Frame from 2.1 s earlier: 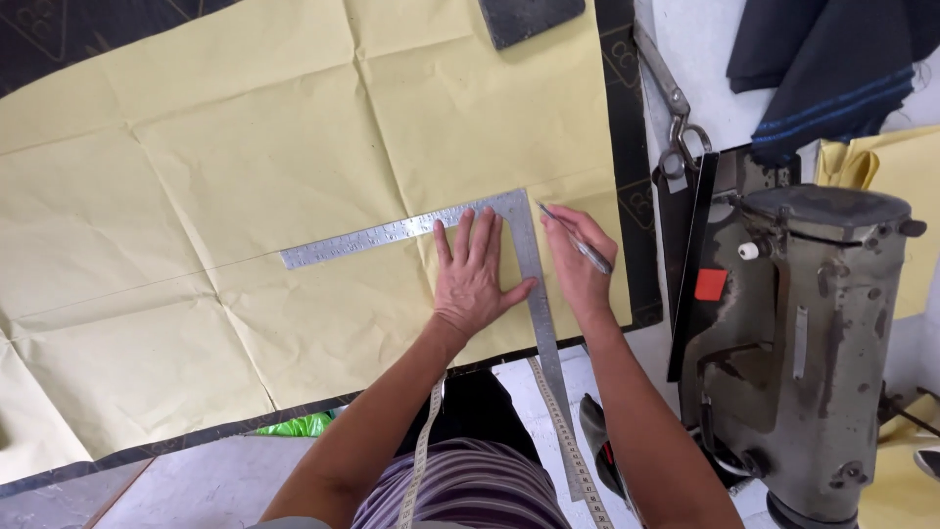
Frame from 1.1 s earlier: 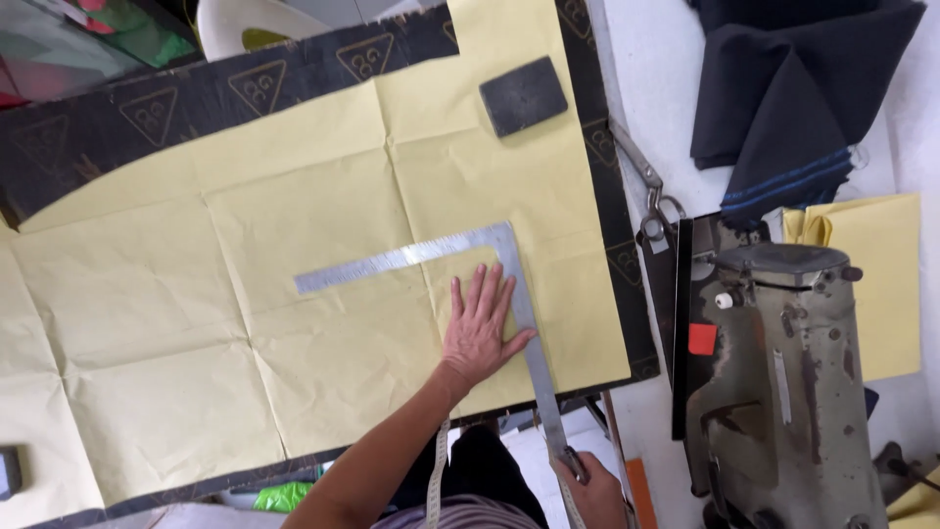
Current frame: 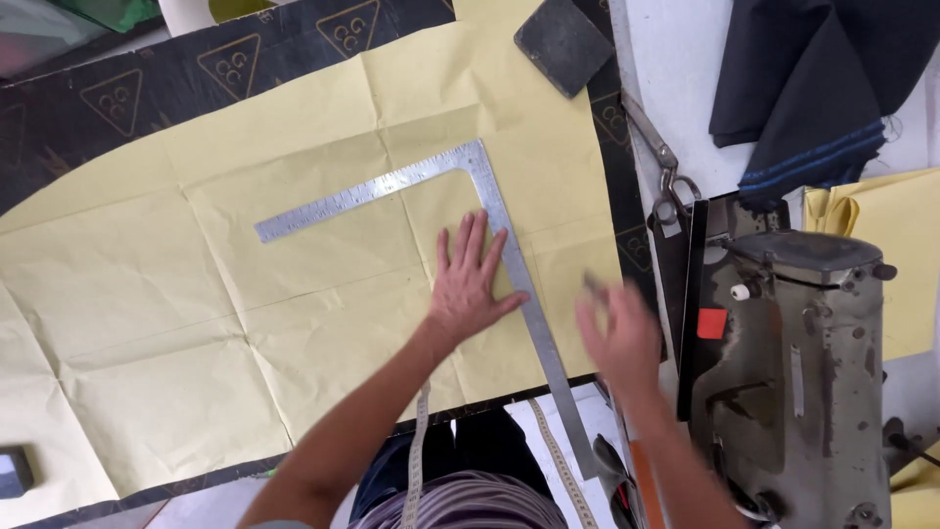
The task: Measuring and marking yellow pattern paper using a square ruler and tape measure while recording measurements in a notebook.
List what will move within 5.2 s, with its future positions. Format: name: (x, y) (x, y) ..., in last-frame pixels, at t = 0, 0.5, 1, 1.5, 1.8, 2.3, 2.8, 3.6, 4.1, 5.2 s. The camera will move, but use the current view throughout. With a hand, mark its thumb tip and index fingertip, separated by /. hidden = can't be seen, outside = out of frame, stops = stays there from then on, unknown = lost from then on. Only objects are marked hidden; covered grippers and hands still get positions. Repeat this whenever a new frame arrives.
metal L-shaped square ruler: (491, 194) (488, 166) (493, 145) (491, 157) (488, 157) (488, 156) (490, 151) (490, 151) (490, 112) (612, 132)
silver pen: (596, 289) (563, 431) (555, 425) (551, 426) (551, 424) (554, 423) (608, 260) (574, 338) (586, 438) (666, 322)
left hand: (530, 298)/(506, 234) (525, 278)/(506, 204) (524, 258)/(507, 187) (521, 266)/(504, 189) (520, 265)/(503, 190) (522, 265)/(503, 189) (520, 263)/(503, 187) (518, 265)/(500, 188) (523, 321)/(497, 264) outside
right hand: (574, 308)/(597, 300) (553, 440)/(566, 424) (538, 426)/(554, 405) (537, 428)/(552, 399) (538, 427)/(552, 399) (541, 427)/(555, 396) (593, 240)/(577, 237) (557, 333)/(567, 356) (577, 437)/(571, 434) (664, 335)/(670, 330)

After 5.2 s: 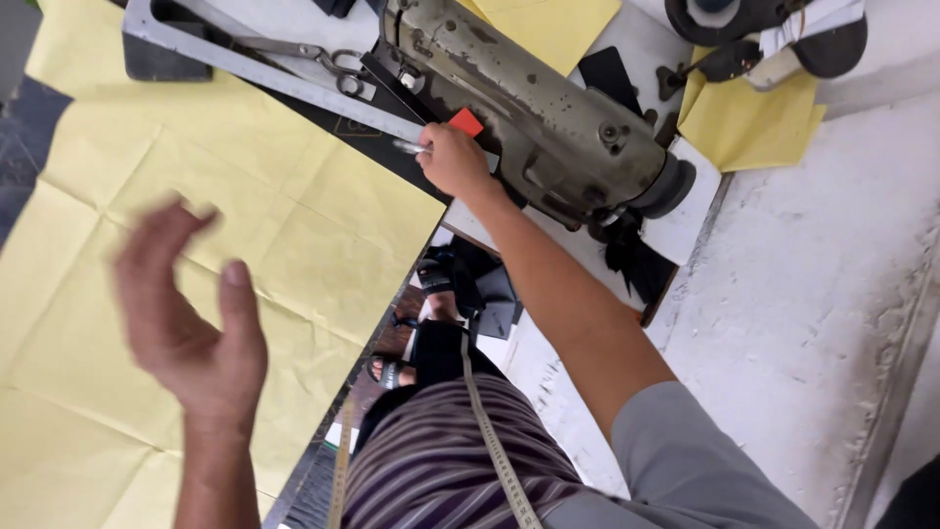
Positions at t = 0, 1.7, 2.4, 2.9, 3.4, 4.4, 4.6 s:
metal L-shaped square ruler: (220, 59) (222, 81) stops
silver pen: (411, 147) hidden hidden (250, 245) (273, 273) (306, 315) (280, 322)
yellow and white tape measure: (492, 441) hidden (31, 509) (152, 404) (243, 375) outside outside
white spiral notebook: hidden hidden hidden hidden hidden (217, 287) (194, 298)
left hand: (228, 267)/(196, 225) outside outside unknown
right hand: (419, 156)/(422, 149) (328, 392)/(327, 383) (44, 351)/(49, 319) (233, 285)/(235, 278) (642, 243)/(628, 247) (279, 321)/(293, 333) (246, 324)/(262, 341)

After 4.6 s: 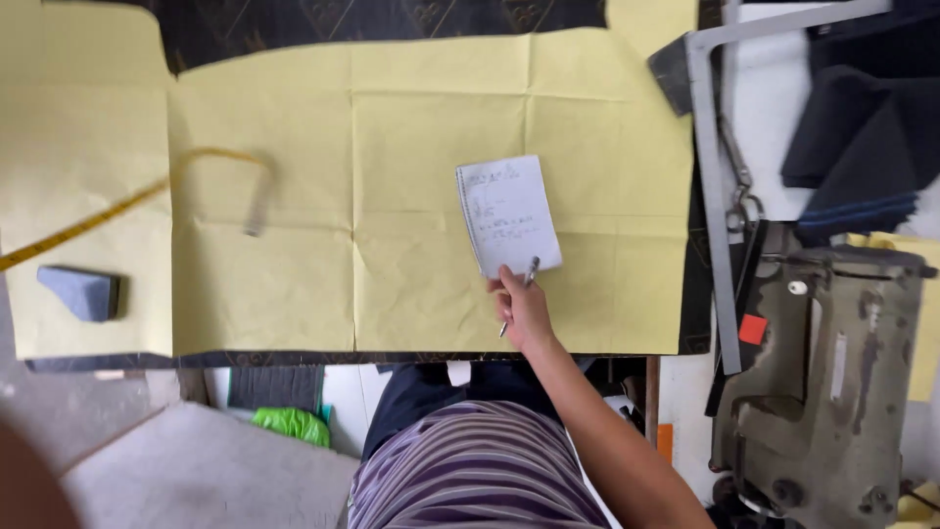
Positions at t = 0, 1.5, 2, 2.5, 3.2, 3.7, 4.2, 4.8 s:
silver pen: (521, 291) (608, 252) (592, 238) (606, 233) (560, 234) (561, 233) (565, 233) (569, 236)
yellow and white tape measure: (117, 210) (345, 107) (341, 88) stops
white spiral notebook: (508, 216) (451, 179) stops
left hand: (196, 198)/(196, 189) (414, 170)/(406, 139) (419, 183)/(408, 140) stops
right hand: (503, 265)/(494, 284) (586, 224)/(590, 218) (570, 212)/(576, 206) (583, 210)/(586, 207) (534, 213)/(530, 212) (538, 212)/(532, 212) (542, 210)/(537, 211) (544, 213)/(540, 214)

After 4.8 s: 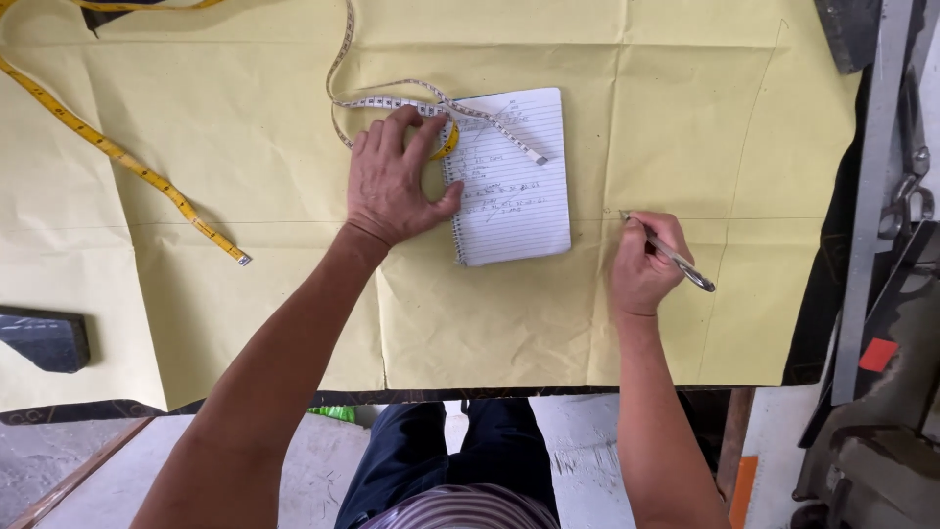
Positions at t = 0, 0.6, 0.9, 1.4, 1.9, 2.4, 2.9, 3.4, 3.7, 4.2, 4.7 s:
silver pen: (670, 253) (676, 252) (677, 251) (691, 251) (686, 252) (687, 252) (690, 251) (694, 253) (692, 253) (700, 251) (710, 252)
right hand: (634, 218)/(628, 219) (642, 217)/(637, 218) (643, 217)/(638, 219) (653, 216)/(648, 215) (651, 217)/(643, 216) (652, 215)/(646, 215) (656, 216)/(649, 217) (663, 218)/(657, 218) (662, 218)/(656, 218) (668, 217)/(661, 215) (676, 217)/(668, 215)

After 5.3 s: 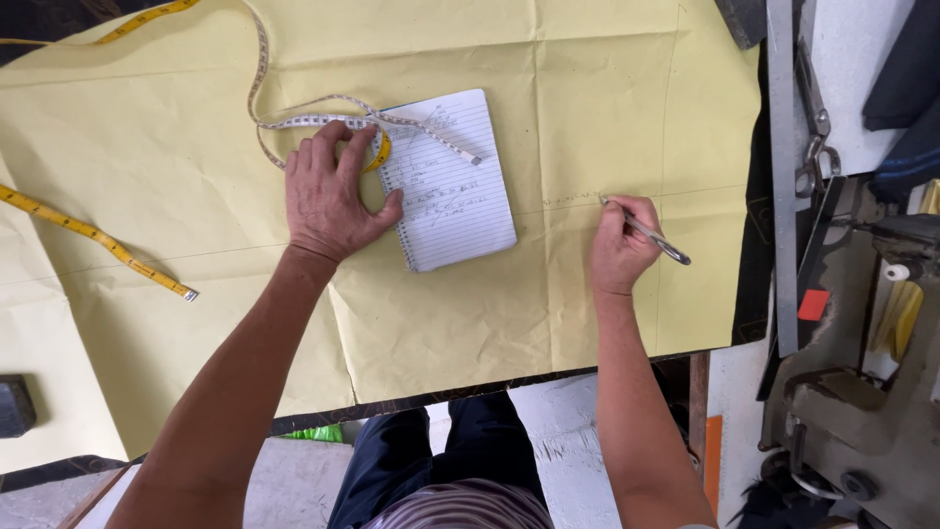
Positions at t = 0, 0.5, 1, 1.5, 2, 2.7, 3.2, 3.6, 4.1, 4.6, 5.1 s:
silver pen: (648, 232) (654, 228) (657, 231) (663, 230) (671, 230) (679, 230) (480, 234) (555, 182) (558, 246) outside outside
yellow and white tape measure: (263, 56) (263, 56) (263, 56) (263, 56) (263, 56) (263, 56) (263, 56) (263, 56) (188, 71) (401, 360) (351, 345)
white spiral notebook: (446, 179) (446, 179) (446, 179) (446, 179) (446, 179) (446, 179) (446, 179) (446, 179) (495, 253) outside hidden
left hand: (397, 192)/(370, 130) (398, 193)/(373, 130) (400, 192)/(373, 129) (399, 192)/(372, 129) (398, 193)/(373, 129) (401, 189)/(371, 126) (400, 193)/(375, 130) (399, 190)/(364, 120) (442, 255)/(432, 211) (509, 415)/(496, 432) (579, 432)/(579, 435)
right hand: (614, 202)/(607, 200) (619, 200)/(613, 198) (624, 199)/(618, 197) (628, 199)/(624, 197) (639, 198)/(635, 196) (648, 195)/(646, 189) (443, 216)/(438, 212) (538, 197)/(531, 190) (532, 265)/(541, 251) outside outside/(842, 517)

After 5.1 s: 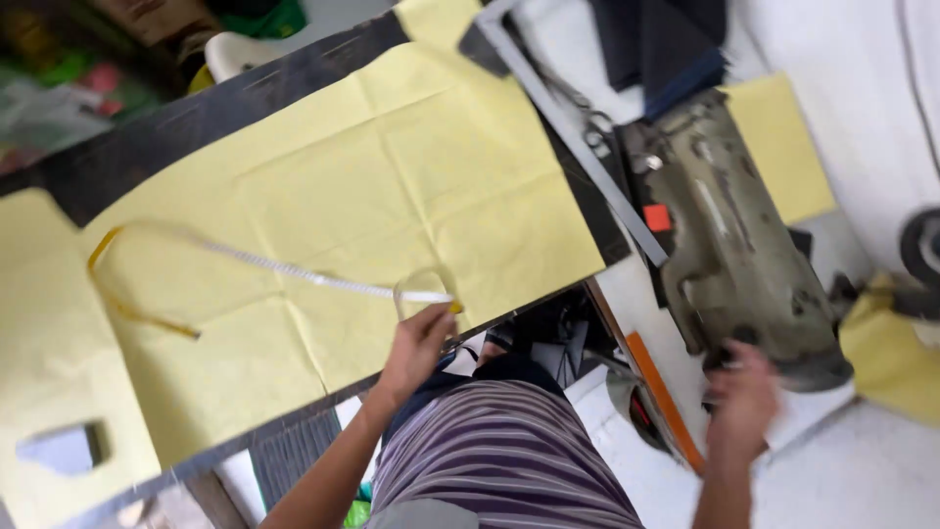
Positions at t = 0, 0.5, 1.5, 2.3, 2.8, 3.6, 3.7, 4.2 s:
silver pen: (662, 376) (558, 241) (507, 274) (368, 329) (527, 248) (358, 308) (357, 311) (464, 238)
yellow and white tape measure: (257, 262) (353, 304) (344, 280) (279, 322) (277, 316) (264, 328) (253, 329) (273, 313)
large yellow pattern paper: (286, 272) (286, 272) (286, 272) (286, 272) (155, 305) (269, 271) stops
left hand: (451, 320)/(460, 328) (444, 364)/(450, 354) (67, 426)/(69, 431) (340, 333)/(346, 331) (94, 428)/(40, 447) (329, 286)/(359, 297) (336, 278)/(360, 291) (314, 204)/(321, 207)
right hand: (737, 373)/(735, 359) (518, 253)/(511, 230) (468, 227)/(483, 202) (365, 358)/(367, 314) (531, 259)/(541, 261) (346, 321)/(351, 320) (347, 327)/(354, 333) (447, 252)/(443, 261)

